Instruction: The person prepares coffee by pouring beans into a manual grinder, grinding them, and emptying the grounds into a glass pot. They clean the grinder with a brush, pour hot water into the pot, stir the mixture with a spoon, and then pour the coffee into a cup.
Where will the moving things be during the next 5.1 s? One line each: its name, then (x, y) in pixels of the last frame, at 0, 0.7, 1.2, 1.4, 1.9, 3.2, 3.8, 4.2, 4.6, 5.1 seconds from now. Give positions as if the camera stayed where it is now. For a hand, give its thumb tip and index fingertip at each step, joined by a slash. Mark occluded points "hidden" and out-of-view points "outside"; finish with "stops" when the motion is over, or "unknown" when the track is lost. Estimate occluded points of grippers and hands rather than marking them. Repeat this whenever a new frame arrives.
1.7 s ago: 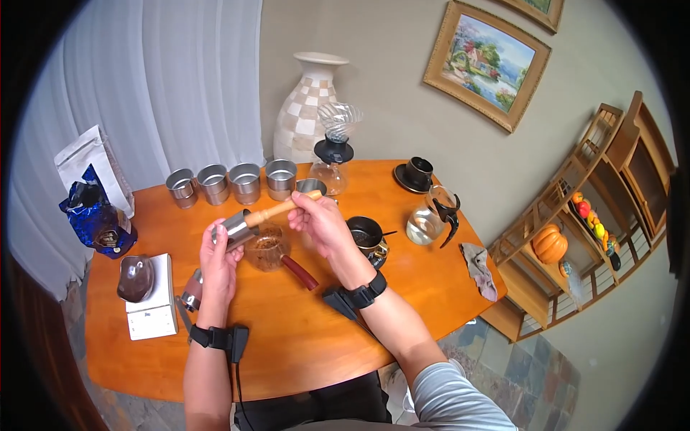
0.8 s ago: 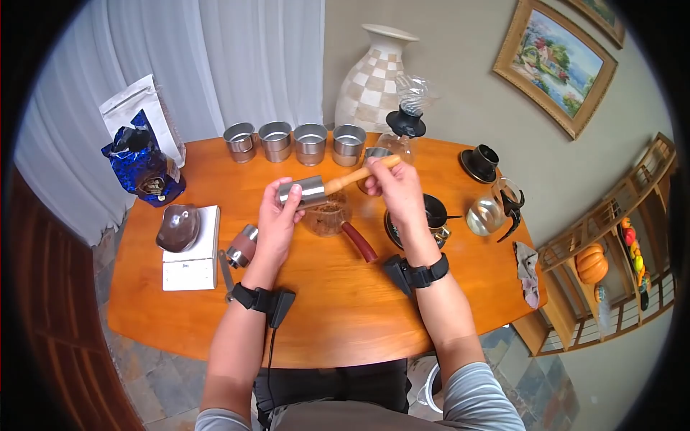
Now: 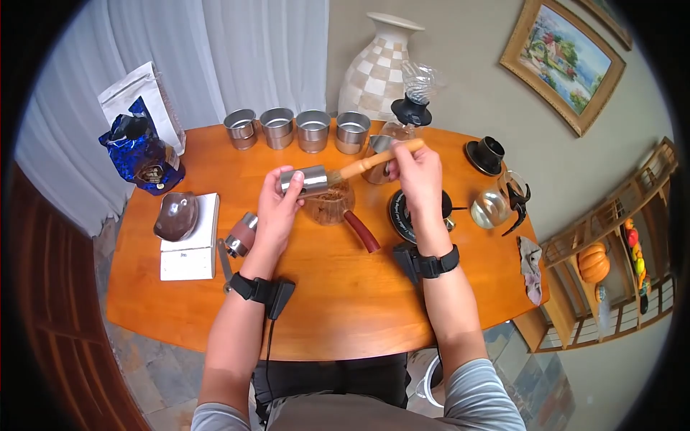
steel grinder catch cup: (305, 182) (301, 180) (302, 182) (299, 183) (296, 188) (284, 192) (280, 194) (281, 196) (291, 180) (312, 179)
wooden-handled brush: (373, 162) (353, 168) (367, 160) (354, 164) (345, 182) (317, 201) (315, 205) (317, 207) (354, 164) (382, 157)
left hand: (298, 171)/(294, 169) (291, 171)/(296, 168) (282, 169)/(292, 165) (274, 168)/(293, 166) (270, 166)/(288, 170) (259, 167)/(281, 171) (256, 168)/(278, 171) (258, 171)/(277, 172) (272, 167)/(282, 163) (315, 181)/(302, 158)
right hand: (391, 142)/(388, 155) (366, 151)/(360, 165) (385, 144)/(380, 151) (372, 151)/(369, 154) (359, 172)/(360, 168) (323, 212)/(327, 191) (320, 224)/(320, 204) (319, 217)/(324, 196) (371, 152)/(365, 159) (398, 141)/(391, 158)

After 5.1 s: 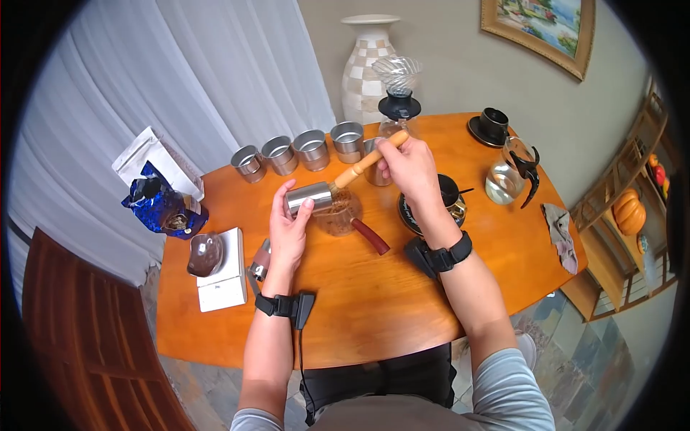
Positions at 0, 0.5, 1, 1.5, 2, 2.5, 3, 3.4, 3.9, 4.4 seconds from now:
wooden-handled brush: (367, 162) (363, 166) (355, 171) (368, 162) (366, 168) (367, 156) (350, 170) stops
left hand: (311, 200)/(297, 181) (311, 201)/(295, 184) (309, 201)/(295, 182) (301, 199)/(292, 183) (297, 197)/(293, 186) (286, 196)/(296, 195) (289, 195)/(298, 197) (283, 195)/(295, 194) (290, 196)/(297, 195) (284, 195)/(295, 194)
right hand: (377, 141)/(377, 159) (378, 145)/(375, 162) (362, 154)/(362, 169) (384, 141)/(384, 154) (382, 143)/(382, 160) (382, 136)/(382, 152) (361, 148)/(361, 162) (357, 152)/(352, 163) stops

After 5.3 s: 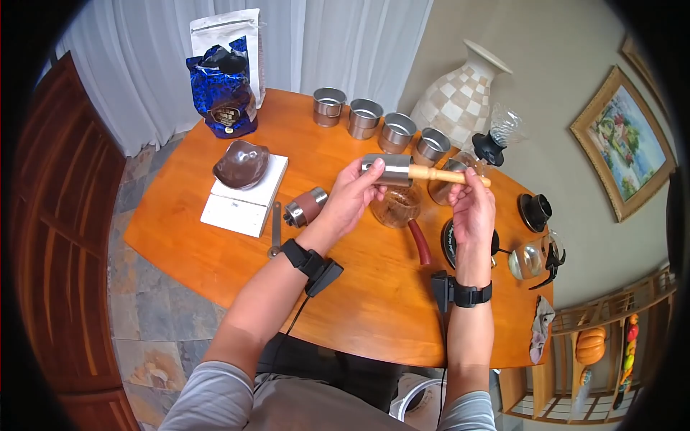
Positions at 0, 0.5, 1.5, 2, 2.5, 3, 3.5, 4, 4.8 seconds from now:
right hand: (470, 169)/(458, 171) (465, 172)/(455, 179) (459, 173)/(449, 175) (462, 174)/(448, 173) (458, 173)/(446, 172) (460, 172)/(446, 173) (456, 172)/(442, 171) (457, 173)/(443, 173) (463, 173)/(451, 175)

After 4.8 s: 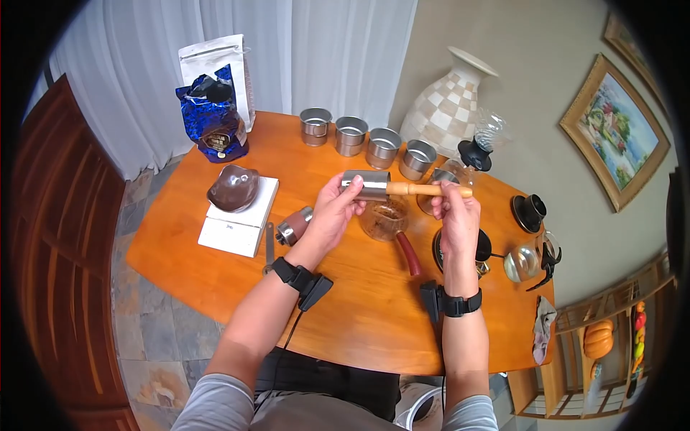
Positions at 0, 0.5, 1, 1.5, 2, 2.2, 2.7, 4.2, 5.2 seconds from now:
steel grinder catch cup: (367, 185) (367, 187) (373, 190) (371, 188) (373, 189) (368, 184) (368, 184) (357, 191) (353, 192)
wooden-handled brush: (424, 190) (447, 189) (446, 193) (440, 194) (426, 193) (416, 190) (419, 185) (407, 209) (397, 218)
left hand: (357, 176)/(362, 180) (362, 181)/(362, 177) (368, 186)/(365, 175) (366, 183)/(365, 176) (357, 177)/(369, 183) (348, 173)/(364, 178) (348, 171)/(364, 177) (339, 170)/(366, 169) (334, 168)/(364, 171)
right hand: (444, 182)/(433, 185) (472, 181)/(464, 184) (468, 183)/(460, 187) (465, 183)/(457, 186) (444, 183)/(435, 185) (435, 185)/(426, 184) (435, 182)/(427, 179) (404, 222)/(414, 205) (395, 235)/(402, 214)

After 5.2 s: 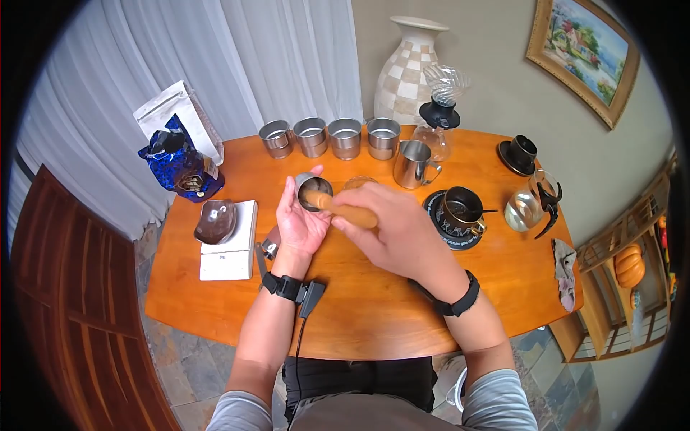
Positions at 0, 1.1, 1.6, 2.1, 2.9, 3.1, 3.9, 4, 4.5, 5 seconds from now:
steel grinder catch cup: (314, 193) (315, 192) (334, 184) (336, 186) (331, 185) (327, 182) (326, 183) (327, 185) (323, 196) (318, 201)
wooden-handled brush: (339, 208) (353, 194) (381, 171) (388, 169) (394, 169) (401, 161) (387, 166) (381, 167) (360, 194) (346, 201)
left hand: (287, 176)/(319, 169) (286, 178)/(314, 167) (314, 178)/(325, 168) (326, 180)/(327, 170) (318, 178)/(320, 168) (311, 178)/(317, 172) (304, 174)/(321, 180) (305, 174)/(322, 181) (297, 174)/(320, 185) (294, 175)/(322, 185)
right hand: (344, 225)/(342, 204) (355, 200)/(364, 188) (391, 156)/(390, 163) (398, 154)/(396, 163) (409, 150)/(409, 162) (416, 143)/(414, 152) (401, 154)/(403, 155) (390, 161)/(392, 160) (364, 189)/(369, 180) (350, 209)/(353, 194)

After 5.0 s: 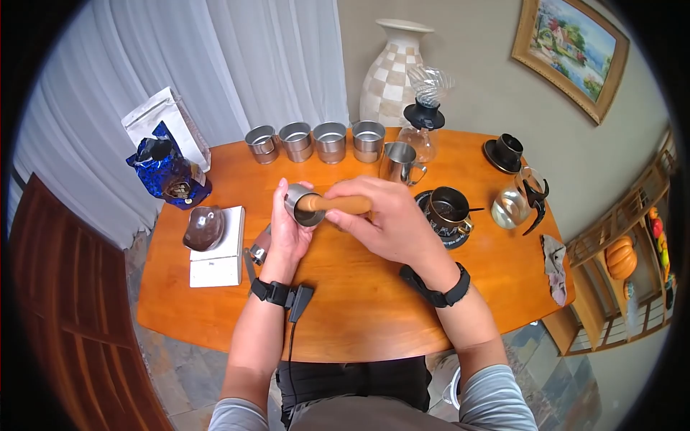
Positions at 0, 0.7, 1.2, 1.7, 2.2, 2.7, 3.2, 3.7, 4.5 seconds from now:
steel grinder catch cup: (304, 205) (311, 197) (318, 192) stops
wooden-handled brush: (330, 204) (349, 190) (378, 170) (382, 167) (376, 167) (363, 173) (353, 176) (352, 184) (353, 177)
left hand: (279, 179)/(307, 189) (280, 181)/(302, 181) (306, 182)/(309, 179) (300, 182)/(304, 178) (301, 182)/(305, 178) (293, 180)/(309, 181) (290, 181)/(306, 182) (289, 181)/(304, 181) (285, 179)/(304, 183)
right hand: (335, 212)/(337, 197) (348, 186)/(352, 183) (390, 151)/(389, 161) (390, 152)/(391, 160) (387, 152)/(387, 157) (366, 165)/(365, 167) (366, 166)/(364, 166) (356, 178)/(355, 173) (360, 174)/(354, 171)

